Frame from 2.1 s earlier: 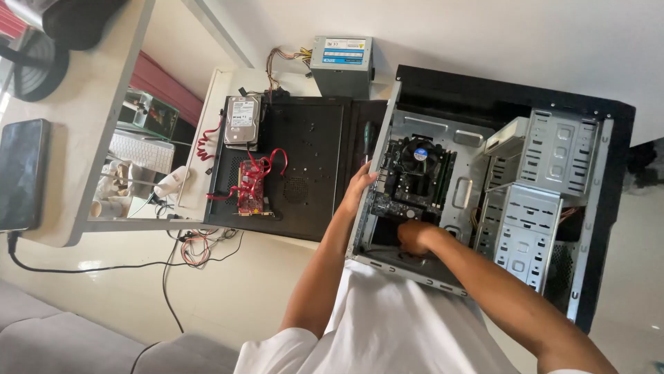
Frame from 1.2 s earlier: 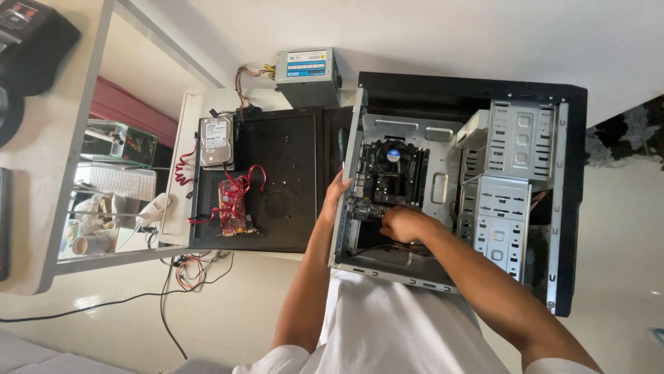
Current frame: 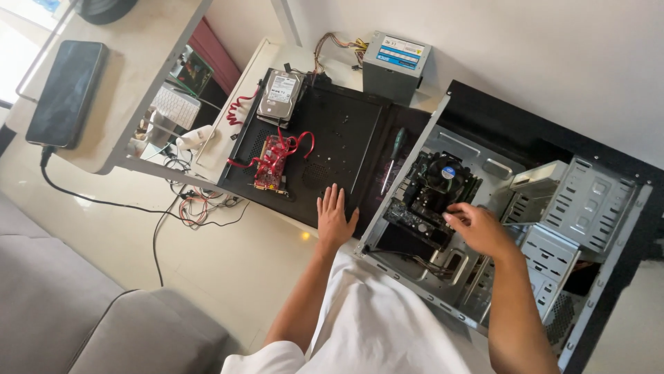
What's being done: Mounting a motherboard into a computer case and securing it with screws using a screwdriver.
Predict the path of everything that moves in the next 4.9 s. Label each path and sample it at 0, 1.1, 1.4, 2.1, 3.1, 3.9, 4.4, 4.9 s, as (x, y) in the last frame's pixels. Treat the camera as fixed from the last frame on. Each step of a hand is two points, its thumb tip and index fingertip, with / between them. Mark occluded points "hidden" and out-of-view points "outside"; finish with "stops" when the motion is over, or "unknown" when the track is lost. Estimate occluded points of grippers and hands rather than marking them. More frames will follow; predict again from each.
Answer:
screwdriver with dark green handle: (393, 159) (393, 159) (393, 159) (393, 159) (392, 151) (390, 125) (514, 202) (540, 196)
black motherboard with CPU fan: (434, 195) (439, 199) (439, 198) (442, 198) (446, 196) (447, 196) (454, 192) (454, 192)
left hand: (357, 211)/(343, 190) (328, 187)/(320, 190) (353, 181)/(345, 176) (346, 168)/(342, 169) (381, 174)/(381, 176) (379, 139)/(380, 140) (480, 223)/(482, 219) (459, 182)/(458, 192)
right hand: (448, 215)/(449, 208) (457, 214)/(459, 207) (457, 215)/(458, 207) (459, 214)/(459, 205) (452, 217)/(452, 209) (458, 211)/(458, 203) (504, 184)/(496, 186) (544, 183)/(531, 187)

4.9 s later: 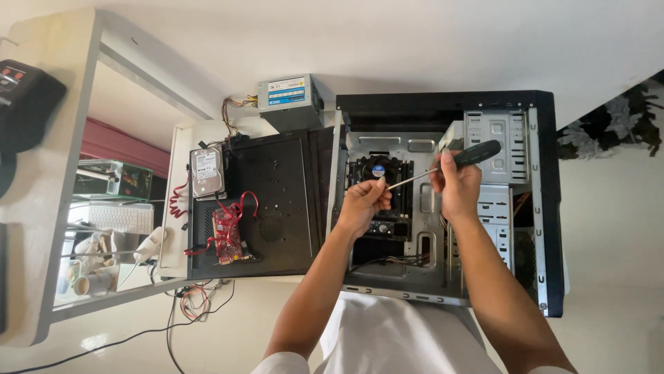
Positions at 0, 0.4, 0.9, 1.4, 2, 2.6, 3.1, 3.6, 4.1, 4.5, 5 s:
screwdriver with dark green handle: (444, 166) (446, 166) (446, 166) (447, 166) (443, 167) (443, 166) (444, 166) (441, 167) (439, 167) (450, 157) (426, 144)
small metal screw: (387, 188) (388, 188) (389, 190) (396, 190) (394, 191) (392, 188) (389, 189) (389, 190) (388, 190) (409, 167) hidden
left hand: (383, 180)/(388, 188) (384, 181)/(389, 189) (387, 182)/(390, 191) (394, 188)/(394, 194) (392, 188)/(393, 194) (390, 185)/(393, 190) (386, 183)/(391, 194) (387, 185)/(391, 194) (385, 181)/(390, 194) (395, 195)/(390, 197) (421, 211)/(410, 177)
right hand: (445, 152)/(438, 159) (447, 152)/(440, 160) (446, 151)/(440, 159) (447, 150)/(439, 159) (435, 155)/(434, 159) (439, 152)/(435, 160) (440, 153)/(435, 161) (437, 155)/(434, 161) (434, 156)/(431, 162) (446, 150)/(448, 149) (419, 135)/(433, 141)

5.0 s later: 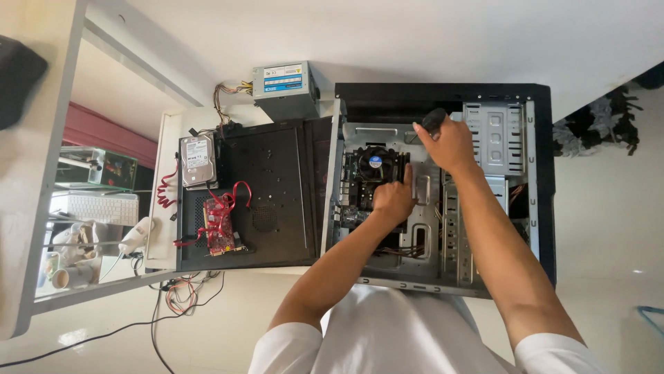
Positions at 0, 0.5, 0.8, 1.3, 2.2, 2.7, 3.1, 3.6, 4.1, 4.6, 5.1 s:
left hand: (417, 202)/(406, 168) (404, 200)/(405, 174) (403, 203)/(405, 176) (401, 200)/(405, 173) (400, 197)/(404, 175) (400, 198)/(402, 169) (402, 198)/(403, 168) (406, 199)/(403, 169) stops
right hand: (417, 126)/(431, 131) (413, 135)/(426, 136) (411, 136)/(425, 135) (407, 141)/(422, 128) (405, 144)/(420, 133) (401, 141)/(419, 135) (408, 136)/(422, 125) (412, 129)/(419, 112) (421, 124)/(422, 106) (425, 122)/(426, 107) (424, 123)/(427, 110)

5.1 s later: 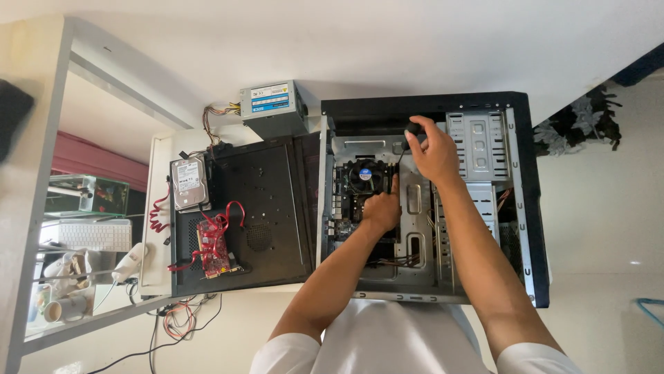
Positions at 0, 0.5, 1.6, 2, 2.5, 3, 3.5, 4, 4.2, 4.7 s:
right hand: (409, 133)/(411, 121) (405, 135)/(420, 123) (412, 137)/(417, 122) (412, 136)/(414, 119) (410, 135)/(412, 124) (410, 134)/(412, 122) (407, 137)/(402, 121) (406, 135)/(424, 129) (409, 144)/(421, 132) (401, 140)/(416, 135)

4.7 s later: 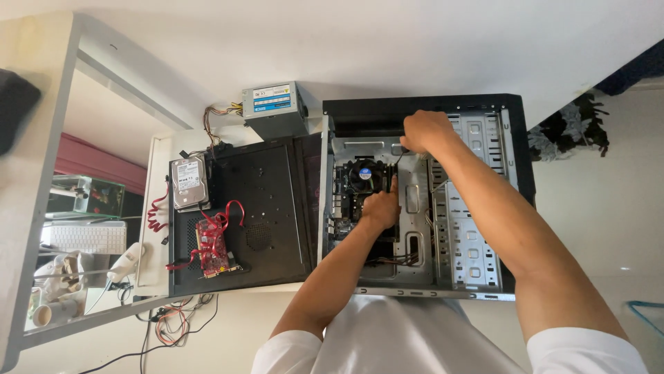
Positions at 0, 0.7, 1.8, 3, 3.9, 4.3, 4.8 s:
left hand: (395, 211)/(393, 182) (396, 210)/(392, 183) (392, 209)/(390, 189) (395, 210)/(389, 197) (399, 189)/(390, 169) (395, 194)/(380, 167) (396, 200)/(381, 169)
right hand: (401, 140)/(416, 136) (400, 143)/(410, 132) (406, 143)/(414, 143) (405, 146)/(410, 123) (403, 145)/(412, 121) (396, 145)/(402, 120) (402, 144)/(410, 120)

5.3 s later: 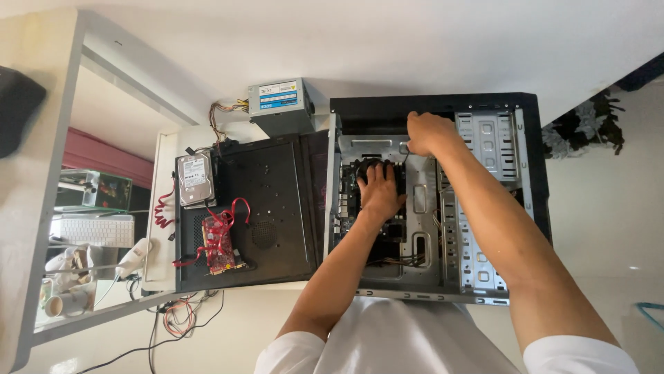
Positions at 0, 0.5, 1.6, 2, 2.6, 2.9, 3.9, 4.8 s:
right hand: (411, 144)/(416, 119) (410, 142)/(416, 120) (414, 140)/(421, 125) (416, 141)/(424, 119) (413, 142)/(427, 121) (412, 142)/(421, 116) (404, 140)/(417, 142) (423, 148)/(418, 142)

